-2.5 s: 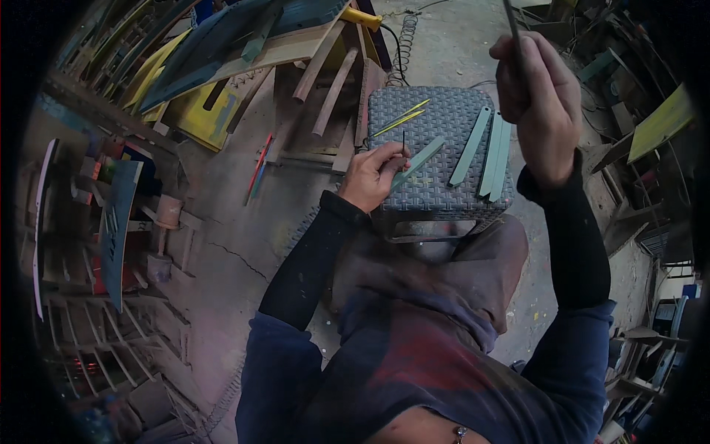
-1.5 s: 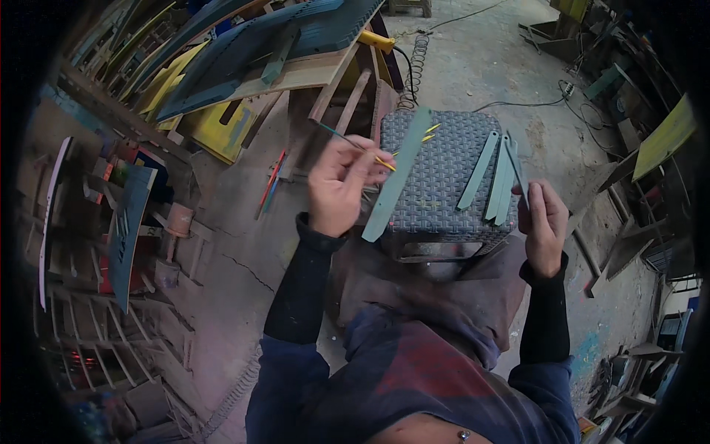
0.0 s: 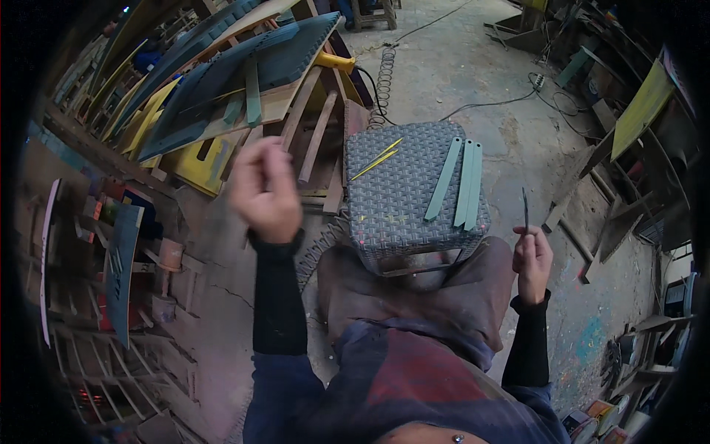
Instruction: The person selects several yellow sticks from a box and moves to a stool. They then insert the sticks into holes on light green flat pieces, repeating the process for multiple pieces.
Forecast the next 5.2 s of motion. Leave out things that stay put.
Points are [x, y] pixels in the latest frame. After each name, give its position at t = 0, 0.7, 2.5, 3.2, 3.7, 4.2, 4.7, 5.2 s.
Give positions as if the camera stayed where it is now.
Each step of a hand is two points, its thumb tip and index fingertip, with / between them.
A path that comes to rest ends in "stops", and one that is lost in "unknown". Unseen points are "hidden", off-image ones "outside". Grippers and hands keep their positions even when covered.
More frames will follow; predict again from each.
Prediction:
flat metal wrench: [526, 213] [523, 231] [515, 239] [499, 235] [500, 236] [490, 221] [385, 148] [368, 185]
light green flat slat: [444, 179] [397, 209] [384, 218] stops
thin yellow stick: [375, 165] [375, 165] [365, 165] [363, 198] [365, 197] [367, 199] [373, 197] [376, 202]
left hand: [266, 152]/[261, 144] [360, 238]/[363, 217] [367, 150]/[361, 145] [366, 203]/[370, 198] [366, 202]/[371, 200] [366, 205]/[372, 204] [370, 210]/[373, 207] [373, 209]/[378, 207]
right hand: [523, 236]/[515, 236] [515, 252]/[515, 249] [509, 258]/[509, 252] [495, 255]/[495, 248] [495, 256]/[495, 250] [484, 241]/[484, 234] [420, 164]/[415, 160] [410, 164]/[410, 165]

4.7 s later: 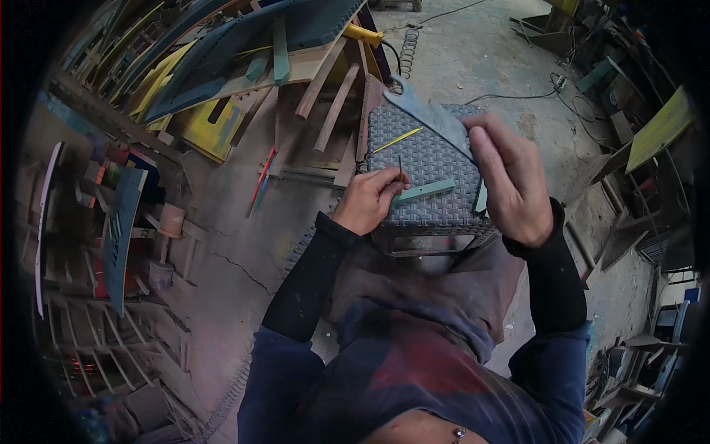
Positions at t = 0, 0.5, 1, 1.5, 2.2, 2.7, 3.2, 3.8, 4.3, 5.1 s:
flat metal wrench: [435, 120] [409, 157] [485, 65] [460, 91] [453, 127] [542, 187] [543, 205] [537, 212] [532, 207] [526, 206]
light green flat slat: [414, 194] [414, 193] [417, 191] [417, 191] [415, 191] [297, 86] [298, 47] stops
light green flat slat: [480, 199] [480, 199] [480, 199] [480, 199] [480, 199] [480, 199] [480, 199] [480, 199] [506, 170] [463, 168]
thin yellow stick: [401, 172] [404, 177] [404, 173] [404, 173] [401, 173] [234, 74] [259, 29] [254, 36] stops
left hand: [398, 185]/[401, 182] [401, 184]/[406, 182] [399, 184]/[404, 182] [400, 184]/[404, 181] [398, 185]/[403, 182] [247, 71]/[252, 67] [240, 32]/[244, 29] [475, 207]/[467, 187] [492, 206]/[475, 194] [424, 187]/[416, 172]
right hand: [471, 141]/[463, 137] [456, 141]/[454, 142] [464, 126]/[460, 132] [461, 134]/[460, 140] [483, 145]/[481, 162] [553, 206]/[536, 219] [555, 222]/[538, 232] [524, 230]/[527, 239] [521, 226]/[520, 233] [518, 225]/[515, 231]

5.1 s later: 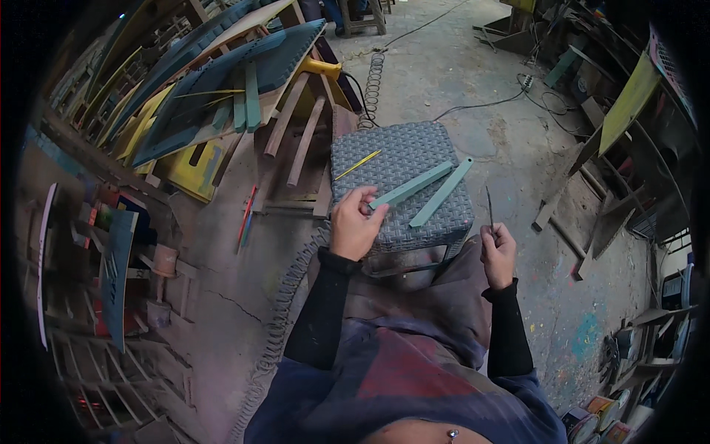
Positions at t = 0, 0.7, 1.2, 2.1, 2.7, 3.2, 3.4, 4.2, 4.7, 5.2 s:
flat metal wrench: [490, 210] [499, 219] [504, 235] [488, 231] [489, 232] [484, 224] [455, 201] [357, 184] [416, 101] [385, 145]
light green flat slat: [410, 185] [365, 217] [365, 217] [365, 217] [365, 217] [365, 217] [368, 215] [367, 217] [370, 213] [369, 211]
thin yellow stick: [357, 166] [357, 166] [359, 163] [341, 185] [349, 193] [351, 194] [357, 195] stops
left hand: [383, 209]/[373, 196] [344, 200]/[339, 181] [343, 169]/[339, 166] [342, 186]/[345, 184] [350, 194]/[352, 189] [353, 200]/[357, 195] [357, 206]/[362, 203] stops
right hand: [484, 230]/[483, 236] [489, 238]/[490, 240] [496, 252]/[496, 254] [483, 253]/[484, 252] [483, 248]/[485, 254] [481, 241]/[478, 245] [471, 212]/[462, 225] [391, 168]/[397, 173] [400, 147]/[399, 156] [400, 162]/[405, 174]

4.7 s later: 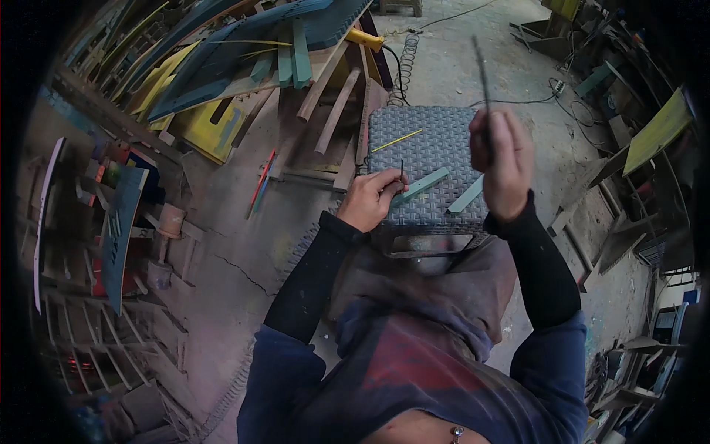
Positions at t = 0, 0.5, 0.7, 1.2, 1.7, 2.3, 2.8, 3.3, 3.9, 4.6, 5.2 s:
flat metal wrench: [484, 87] [440, 125] [439, 138] [503, 207] [483, 220] [471, 223] [489, 245] [504, 264] [505, 258] [505, 253] [485, 260]
light green flat slat: [409, 192] [410, 190] [406, 190] [389, 179] [394, 186] [422, 188] [403, 128] [462, 138] [469, 153] stops
light green flat slat: [469, 194] [469, 194] [469, 194] [469, 194] [469, 194] [469, 194] [469, 194] [469, 194] [506, 191] [426, 198] [408, 193]
thin yellow stick: [402, 175] [402, 175] [395, 169] [375, 162] [379, 171] [369, 195] [359, 115] [445, 121] [442, 141] stops
left hand: [396, 185]/[401, 182] [396, 184]/[402, 181] [392, 182]/[398, 180] [379, 173]/[387, 169] [381, 181]/[387, 176] [415, 234]/[412, 226] [383, 163]/[378, 161] [443, 155]/[432, 153] [474, 209]/[468, 191] [390, 202]/[384, 179] [387, 149]/[382, 148]
right hand: [461, 130]/[456, 139] [454, 145]/[456, 158] [466, 150]/[469, 169] [517, 220]/[510, 239] [461, 242]/[468, 249] [421, 250]/[444, 245] [455, 259]/[472, 264] [475, 272]/[489, 278] [480, 264]/[492, 273] [484, 260]/[495, 269] [473, 268]/[480, 273]

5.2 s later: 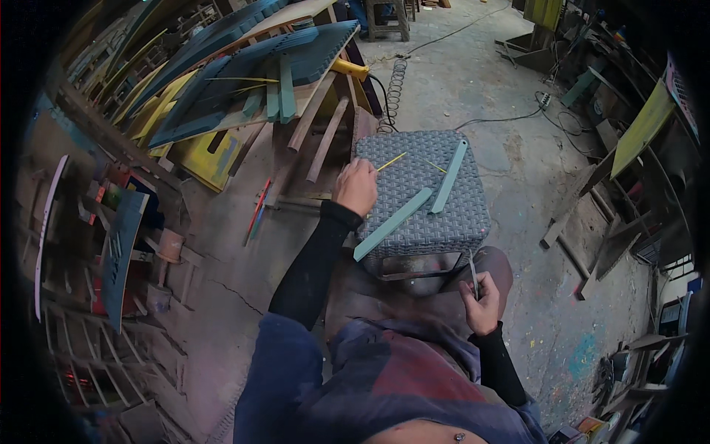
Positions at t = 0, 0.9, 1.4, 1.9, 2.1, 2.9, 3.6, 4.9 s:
flat metal wrench: [474, 275] [465, 271] [461, 269] [461, 271] [464, 271] [464, 271] [407, 170] [396, 164]
thin yellow stick: [385, 165] [372, 188] [356, 202] [357, 193] [366, 187] [374, 189] [382, 196] [386, 197]
left hand: [376, 174]/[371, 174] [362, 212]/[363, 213] [350, 203]/[348, 198] [360, 196]/[363, 194] [370, 193]/[373, 190] [376, 197]/[379, 195] [380, 203]/[383, 200] [383, 203]/[387, 199]
right hand: [463, 284]/[470, 288] [454, 279]/[462, 283] [453, 279]/[460, 282] [454, 281]/[460, 281] [456, 281]/[462, 282] [455, 280]/[462, 282] [449, 178]/[445, 185] [433, 156]/[438, 164]

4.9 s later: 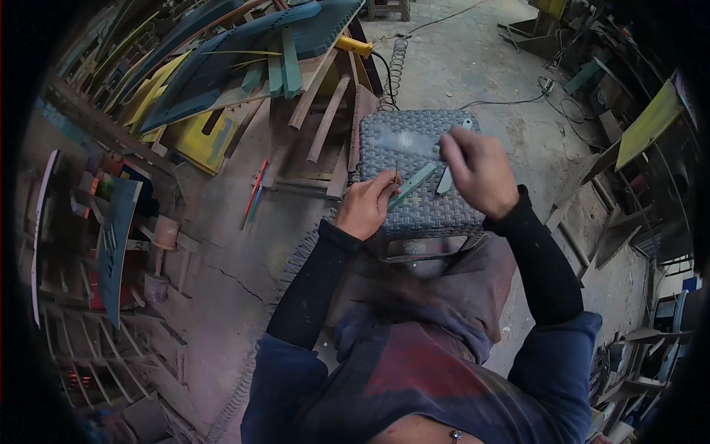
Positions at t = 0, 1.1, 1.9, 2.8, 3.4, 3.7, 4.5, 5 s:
flat metal wrench: [409, 143] [468, 173] [506, 261] [488, 247] [479, 254] stops
light green flat slat: [275, 68] [275, 68] [275, 68] [275, 68] [275, 68] [275, 68] [283, 62] [414, 118]
light green flat slat: [291, 61] [291, 61] [291, 61] [291, 61] [291, 61] [291, 61] [299, 68] [424, 177]
light green flat slat: [404, 191] [407, 187] [457, 158] [431, 184] stops
light green flat slat: [253, 78] [253, 78] [253, 78] [253, 78] [253, 78] [253, 78] [267, 66] [396, 122]
thin yellow stick: [251, 62] [251, 62] [251, 62] [251, 62] hidden hidden [258, 69] [373, 131]
thin yellow stick: [244, 52] [244, 52] [244, 52] [244, 52] [254, 61] [252, 62] [252, 68] [374, 145]
thin yellow stick: [396, 178] [394, 177] [445, 143] [401, 175] stops
left hand: [391, 184]/[396, 180] [387, 180]/[391, 175] [425, 145]/[425, 137] [390, 141]/[397, 121] [240, 72]/[242, 66] [243, 67]/[247, 60] [243, 72]/[249, 61] [355, 137]/[370, 123]
right hand: [450, 136]/[454, 145] [490, 178]/[487, 198] [515, 270]/[508, 285] [501, 255]/[497, 270] [491, 261]/[491, 278] stops

